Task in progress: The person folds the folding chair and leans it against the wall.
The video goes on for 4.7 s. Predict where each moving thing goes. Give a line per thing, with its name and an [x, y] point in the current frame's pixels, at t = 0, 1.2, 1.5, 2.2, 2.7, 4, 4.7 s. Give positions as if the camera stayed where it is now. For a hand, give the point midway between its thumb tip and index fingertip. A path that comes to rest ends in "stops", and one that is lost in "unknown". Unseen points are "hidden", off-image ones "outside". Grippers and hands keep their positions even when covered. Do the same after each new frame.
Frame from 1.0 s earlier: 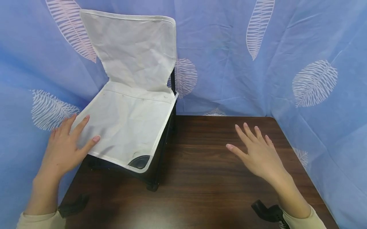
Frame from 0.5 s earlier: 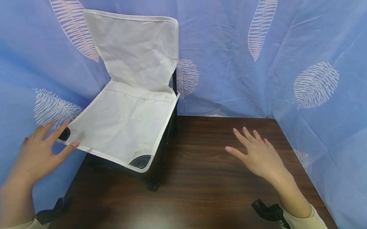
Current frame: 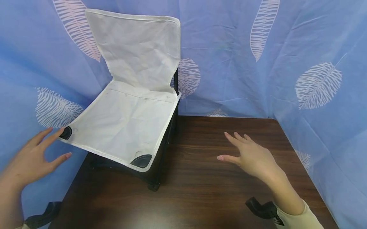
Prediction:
white fabric folding chair: [138, 99] [138, 99] [138, 99] [138, 99] [137, 99] [144, 100] [152, 100]
left hand: [72, 138] [74, 140] [73, 136] [71, 135] [70, 136] [84, 148] [98, 153]
right hand: [225, 144] [166, 157] [156, 167] [141, 178] [141, 171] [166, 168] [189, 162]

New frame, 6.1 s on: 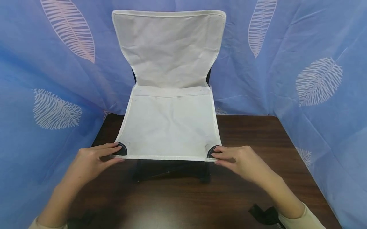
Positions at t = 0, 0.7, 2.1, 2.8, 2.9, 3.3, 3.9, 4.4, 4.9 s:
white fabric folding chair: [171, 99] [183, 98] [192, 100] [191, 100] [192, 100] [192, 101] stops
left hand: [124, 154] [139, 152] [148, 155] [150, 158] stops
right hand: [219, 160] [234, 160] [239, 163] [240, 164] [240, 164] [241, 166] [243, 169] stops

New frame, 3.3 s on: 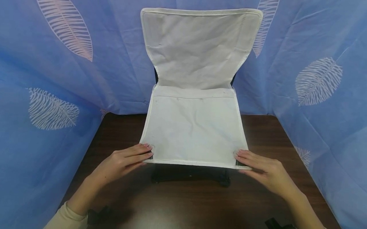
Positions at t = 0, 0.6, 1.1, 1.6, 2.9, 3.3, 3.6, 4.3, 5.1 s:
white fabric folding chair: [195, 101] [195, 101] [196, 102] [196, 103] [195, 106] [194, 108] [194, 110] [197, 114] [198, 114]
left hand: [152, 160] [152, 160] [152, 162] [154, 160] [170, 142] [178, 138] [185, 136] [200, 136] [199, 139]
right hand: [245, 166] [247, 169] [248, 172] [248, 171] [237, 153] [229, 148] [223, 144] [209, 143] [209, 144]

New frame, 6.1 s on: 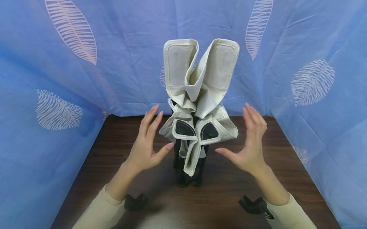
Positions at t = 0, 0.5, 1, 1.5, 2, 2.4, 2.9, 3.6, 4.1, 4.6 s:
white fabric folding chair: [196, 114] [196, 114] [196, 114] [196, 114] [197, 112] [197, 108] [196, 102] [194, 99] [192, 94] [190, 89]
left hand: [171, 128] [158, 139] [178, 167] [184, 173] [185, 171] [185, 167] [186, 162] [186, 161] [186, 156] [185, 151]
right hand: [233, 129] [230, 148] [208, 171] [203, 172] [201, 171] [200, 170] [199, 162] [200, 161] [199, 154] [199, 149]

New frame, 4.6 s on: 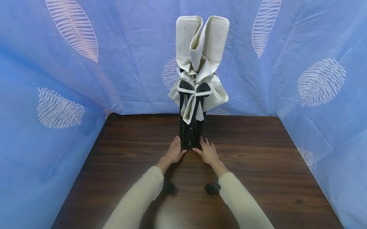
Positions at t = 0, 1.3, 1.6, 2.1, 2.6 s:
white fabric folding chair: [196, 83] [194, 76] stops
left hand: [187, 144] [186, 135] [186, 135] unknown
right hand: [201, 143] [199, 134] unknown

